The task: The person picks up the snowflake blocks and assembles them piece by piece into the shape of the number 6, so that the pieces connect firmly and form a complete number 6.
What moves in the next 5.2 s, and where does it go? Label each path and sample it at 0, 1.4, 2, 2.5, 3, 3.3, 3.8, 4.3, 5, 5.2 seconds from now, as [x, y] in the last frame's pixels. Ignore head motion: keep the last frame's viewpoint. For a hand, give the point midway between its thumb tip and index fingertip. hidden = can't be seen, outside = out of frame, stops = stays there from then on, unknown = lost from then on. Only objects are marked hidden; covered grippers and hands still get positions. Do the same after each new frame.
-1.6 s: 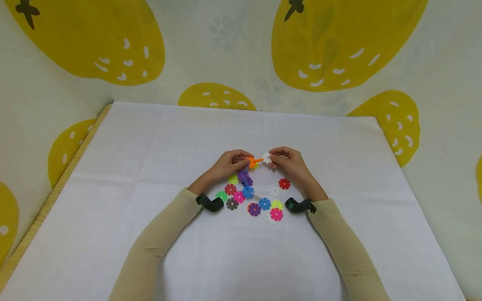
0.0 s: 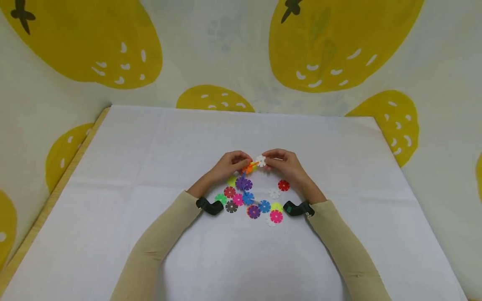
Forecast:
multicolored snowflake block chain: [247, 169] [241, 175] [241, 175] [242, 175] [242, 176] [240, 176] stops
white snowflake block: [261, 161] [254, 166] [254, 166] [255, 166] [255, 166] [254, 167] [252, 166] stops
white snowflake block: [274, 193] [274, 192] [271, 186] [266, 176] [263, 169] [262, 170] [259, 167] [257, 166] [259, 164] [259, 163]
right hand: [269, 157] [278, 193] [276, 185] [274, 173] [270, 168] [268, 168] [267, 168] [265, 167] [275, 178] [278, 190]

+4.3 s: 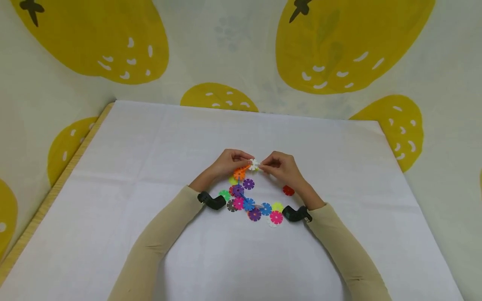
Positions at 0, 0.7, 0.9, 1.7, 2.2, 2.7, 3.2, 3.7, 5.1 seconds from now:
white snowflake block: [254, 165] [254, 163] [254, 163] [254, 164] [253, 165] [254, 167] [254, 167] [254, 168] [246, 158]
white snowflake block: [259, 166] [261, 164] [262, 163] [261, 165] [261, 165] [262, 167] [262, 167] [262, 167] [251, 155]
neon yellow snowflake block: [277, 207] [277, 207] [277, 207] [278, 207] [277, 197] [275, 182] [272, 168] [271, 168] [257, 152]
right hand: [268, 167] [277, 179] [280, 190] [282, 211] [281, 198] [279, 180] [279, 166] [278, 165] [282, 190]

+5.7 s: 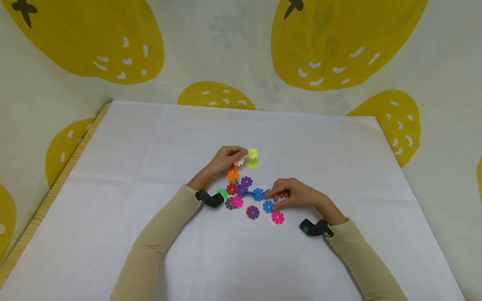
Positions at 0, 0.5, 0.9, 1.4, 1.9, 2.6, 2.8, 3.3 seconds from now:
blue snowflake block: [269, 207] [271, 205] [272, 197] [270, 174] [265, 163] [260, 161] stops
right hand: [277, 205] [277, 204] [281, 196] [280, 174] [274, 163] [267, 162] stops

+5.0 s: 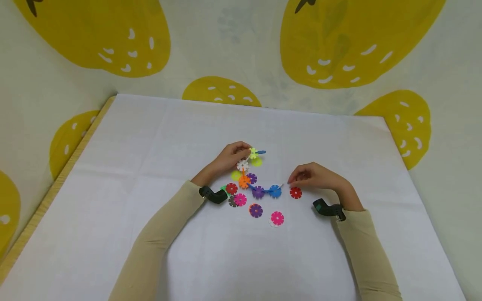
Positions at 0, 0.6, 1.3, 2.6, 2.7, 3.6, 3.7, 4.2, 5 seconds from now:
neon yellow snowflake block: [253, 153] [254, 154] [255, 156] [256, 157] [256, 158] [256, 161] [254, 164] [249, 154] [246, 156]
blue snowflake block: [261, 152] [263, 155] [264, 155] [264, 157] [264, 158] [262, 159] [261, 160] [254, 148] [251, 151]
red snowflake block: [296, 192] [297, 191] [289, 174] [273, 159] [274, 159] [271, 161] [269, 161] [261, 143] [257, 148]
left hand: [256, 150] [258, 153] [258, 156] [259, 157] [259, 157] [261, 157] [262, 158] [255, 148] [255, 148]
right hand: [296, 186] [301, 194] [293, 174] [279, 155] [279, 155] [274, 156] [274, 156] [288, 160] [291, 182]

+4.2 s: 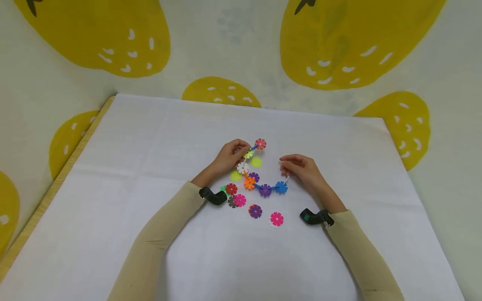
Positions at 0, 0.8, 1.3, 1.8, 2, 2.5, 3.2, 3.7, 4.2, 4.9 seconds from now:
multicolored snowflake block chain: [249, 182] [249, 186] [248, 187] [248, 187] [248, 189] [249, 190] [248, 192] stops
white snowflake block: [242, 168] [240, 171] [239, 172] [238, 172] [238, 173] [238, 176] [238, 178] stops
white snowflake block: [246, 161] [243, 164] [241, 165] [241, 165] [240, 167] [241, 169] [240, 170] stops
neon yellow snowflake block: [249, 155] [245, 157] [244, 158] [243, 158] [243, 159] [242, 162] [242, 164] stops
blue snowflake block: [254, 149] [251, 152] [249, 153] [249, 153] [248, 154] [249, 157] stops
red snowflake block: [261, 144] [257, 148] [255, 149] [255, 149] [255, 150] [255, 153] stops
pink snowflake block: [276, 219] [276, 219] [276, 219] [278, 218] [279, 215] [275, 201] [270, 171] [267, 159] stops
right hand: [287, 161] [290, 183] [283, 213] [284, 220] [285, 217] [282, 201] [278, 171] [275, 158] stops

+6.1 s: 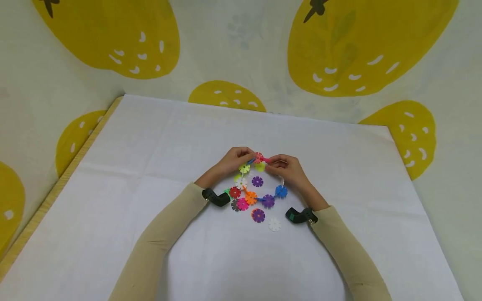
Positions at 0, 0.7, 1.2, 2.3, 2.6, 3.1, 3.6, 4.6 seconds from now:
neon yellow snowflake block: [261, 166] [264, 167] [271, 165] [272, 165] [272, 164] [271, 162] stops
right hand: [272, 165] [270, 167] [276, 162] [280, 162] [279, 162] [278, 160] [280, 166] [264, 181]

